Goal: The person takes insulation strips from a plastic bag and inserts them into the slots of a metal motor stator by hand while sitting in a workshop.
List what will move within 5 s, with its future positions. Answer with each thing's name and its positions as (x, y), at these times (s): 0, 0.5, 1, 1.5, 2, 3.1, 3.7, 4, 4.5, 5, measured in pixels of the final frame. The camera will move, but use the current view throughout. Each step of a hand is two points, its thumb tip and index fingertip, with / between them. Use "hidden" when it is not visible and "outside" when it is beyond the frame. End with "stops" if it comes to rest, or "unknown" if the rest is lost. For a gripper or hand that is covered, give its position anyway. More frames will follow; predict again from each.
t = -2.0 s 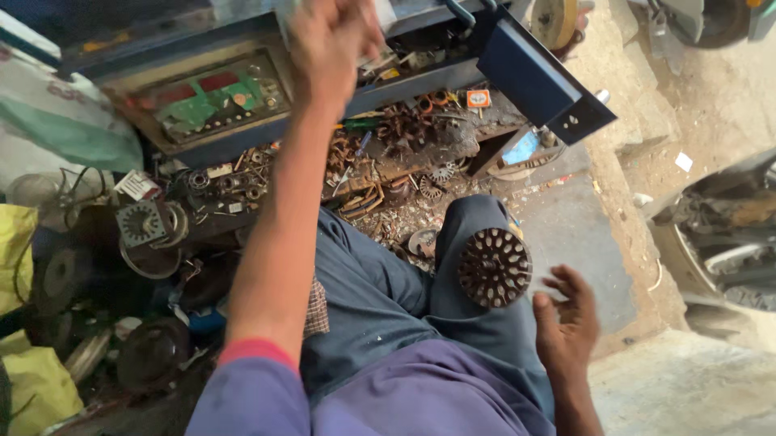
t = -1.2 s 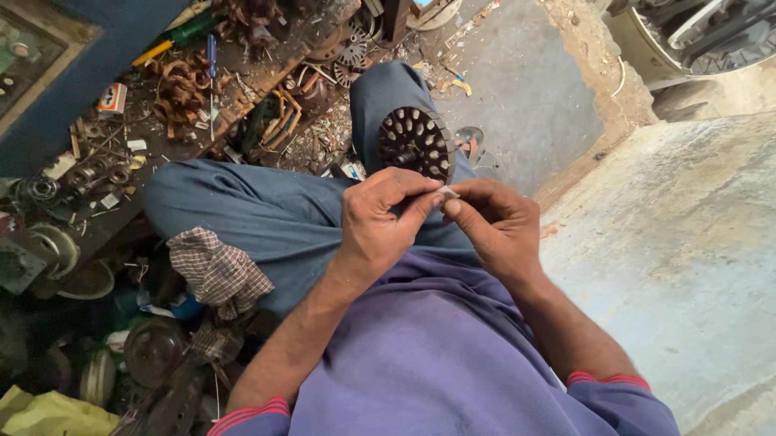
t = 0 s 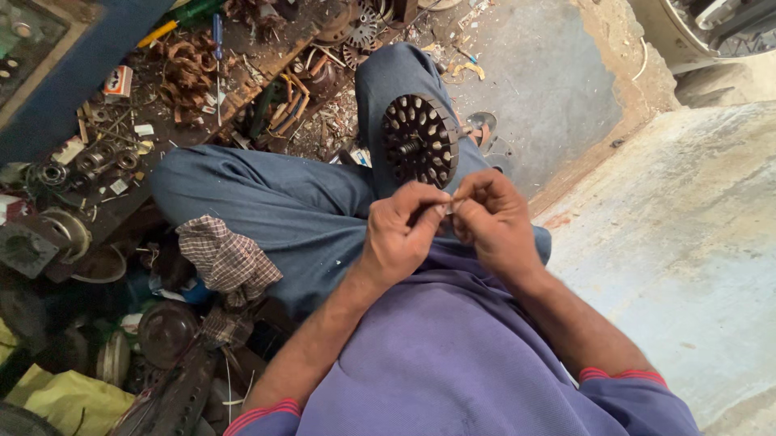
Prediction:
round slotted metal motor stator: (418, 142) (418, 142) (425, 146) (423, 140) (420, 138) (369, 168) (350, 182) (373, 151) (368, 153) (334, 176)
brown checkered cloth: (228, 257) (228, 257) (228, 257) (228, 257) (228, 257) (228, 257) (228, 257) (195, 269) (118, 381) outside
small white insulation strip: (449, 207) (450, 206) (438, 155) (446, 145) hidden hidden hidden hidden hidden hidden
left hand: (440, 205)/(443, 196) (442, 215)/(441, 207) (430, 159)/(430, 150) (440, 156)/(437, 140) (429, 154)/(434, 140) (327, 201)/(310, 184) (224, 372)/(215, 368) (224, 331)/(163, 313) (146, 358)/(139, 355) (217, 257)/(192, 251)
right hand: (459, 201)/(462, 194) (455, 211)/(459, 203) (454, 185)/(462, 151) (447, 181)/(450, 150) (445, 178)/(448, 143) (415, 182)/(418, 159) (367, 201)/(377, 172) (397, 184)/(404, 156) (364, 184)/(372, 147) (279, 191)/(277, 154)

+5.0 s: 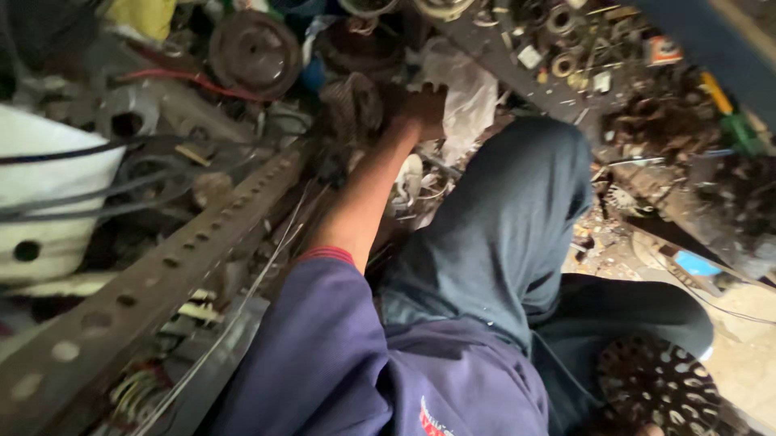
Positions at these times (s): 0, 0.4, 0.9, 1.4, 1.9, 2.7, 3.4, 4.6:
round slotted metal motor stator: (658, 388) (673, 409) (683, 385) (684, 399) stops
translucent white plastic bag: (464, 94) (475, 122) (463, 108) hidden (448, 195) (410, 215) (287, 223) (364, 174)
left hand: (436, 121)/(438, 87) (452, 97)/(451, 70) (404, 135)/(404, 127) (408, 143)/(405, 132) (420, 242)/(426, 208) (396, 101)/(377, 65) (334, 83)/(284, 35) (347, 120)/(330, 71)
right hand: (657, 350)/(696, 347) (623, 275)/(664, 267) (630, 299)/(680, 292) (568, 284)/(621, 252) (442, 285)/(430, 262) (443, 289)/(427, 264) (404, 222)/(400, 212) (439, 189)/(446, 184)

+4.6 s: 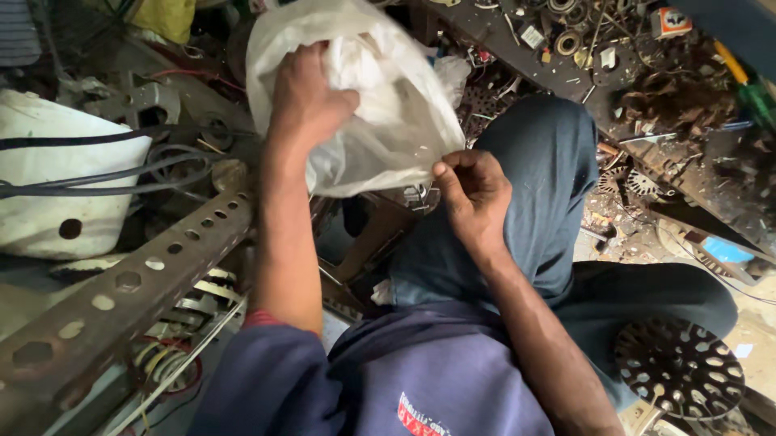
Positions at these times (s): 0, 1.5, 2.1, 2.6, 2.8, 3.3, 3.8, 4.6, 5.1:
translucent white plastic bag: (358, 99) (397, 87) (400, 100) (420, 60) (438, 65) (435, 67) (432, 69) (401, 69) (424, 92)
left hand: (350, 93)/(335, 42) (348, 80)/(366, 58) (341, 72)/(357, 60) (407, 100)/(400, 58) (446, 135)/(447, 87) (404, 89)/(401, 61) (436, 122)/(442, 98) (401, 68)/(394, 45) (427, 80)/(417, 63)
right hand: (441, 166)/(448, 161) (441, 149)/(434, 136) (457, 152)/(444, 150) (465, 127)/(498, 83) (474, 93)/(479, 67) (486, 95)/(492, 99) (477, 122)/(494, 126) (451, 97)/(465, 85) (449, 141)/(455, 129)

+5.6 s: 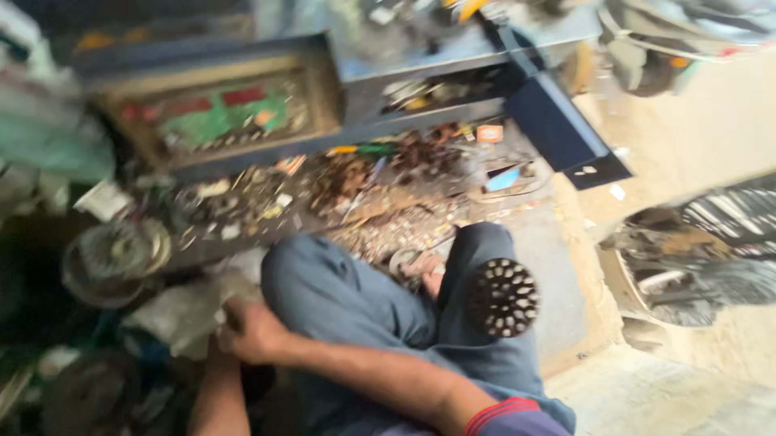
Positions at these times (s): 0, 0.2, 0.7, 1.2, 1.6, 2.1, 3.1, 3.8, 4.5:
translucent white plastic bag: (192, 312) (238, 277) (193, 303) (182, 311) (184, 306) (238, 298) stops
small white insulation strip: hidden hidden hidden hidden hidden hidden (482, 373) (488, 353) (497, 357)
left hand: (218, 266)/(206, 263) (220, 258)/(210, 256) (194, 263)/(187, 263) (150, 294)/(146, 292) (160, 316)/(157, 314) (189, 361)/(192, 353) (480, 378)/(497, 374) (480, 355)/(480, 348) (497, 359)/(506, 355)
right hand: (218, 329)/(218, 312) (215, 338)/(217, 330) (217, 336)/(218, 318) (213, 338)/(211, 328) (209, 331)/(208, 323) (251, 313)/(241, 306) (486, 373)/(479, 374) (494, 363)/(494, 356) (494, 367)/(498, 357)

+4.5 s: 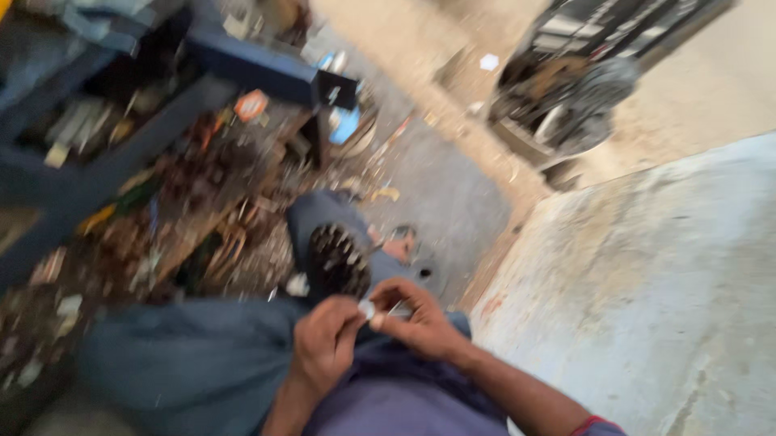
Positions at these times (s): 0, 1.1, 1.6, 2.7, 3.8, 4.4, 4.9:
round slotted metal motor stator: (338, 260) (339, 255) (341, 259) (342, 250) stops
small white insulation strip: (366, 310) (341, 252) hidden hidden hidden hidden hidden
small white insulation strip: hidden hidden hidden (389, 322) (387, 303) (356, 271) hidden
left hand: (361, 315)/(360, 309) (343, 258)/(334, 244) (346, 266)/(326, 246) (383, 312)/(372, 301) (379, 310)/(378, 301) (355, 276)/(352, 266) (360, 253)/(358, 244)
right hand: (377, 317)/(376, 305) (370, 272)/(360, 250) (375, 274)/(369, 246) (405, 276)/(364, 285) (396, 293)/(395, 285) (381, 285)/(385, 263) (373, 281)/(373, 248)

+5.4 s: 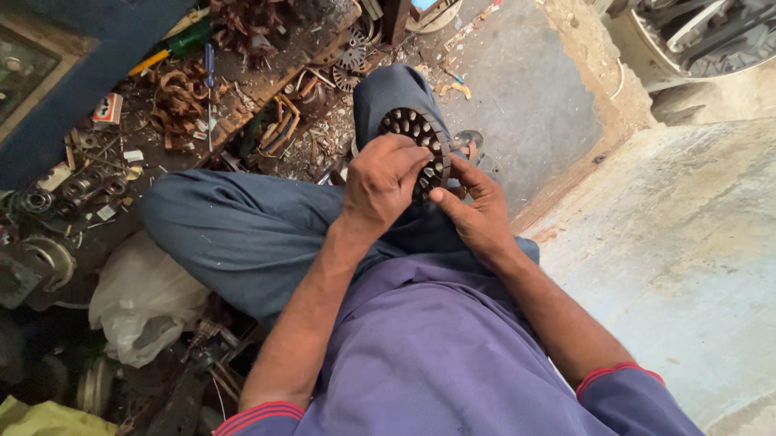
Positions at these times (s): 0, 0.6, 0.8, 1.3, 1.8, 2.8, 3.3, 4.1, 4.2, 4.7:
small white insulation strip: hidden hidden hidden hidden hidden (444, 240) (432, 220) (439, 221) (438, 213) hidden
left hand: (424, 160)/(424, 149) (362, 180)/(352, 181) (330, 170)/(331, 158) (304, 182)/(310, 164) (172, 77)/(111, 34) (432, 244)/(440, 228) (425, 224)/(421, 220) (434, 231)/(433, 221) (433, 227)/(433, 206) (421, 146)/(423, 137)
right hand: (433, 194)/(439, 156) (453, 183)/(480, 143) (454, 183)/(480, 147) (458, 181)/(477, 148) (463, 187)/(478, 156) (471, 198)/(422, 199) (442, 225)/(438, 218) (447, 227)/(451, 219) (445, 220)/(448, 215) (443, 174)/(440, 144)

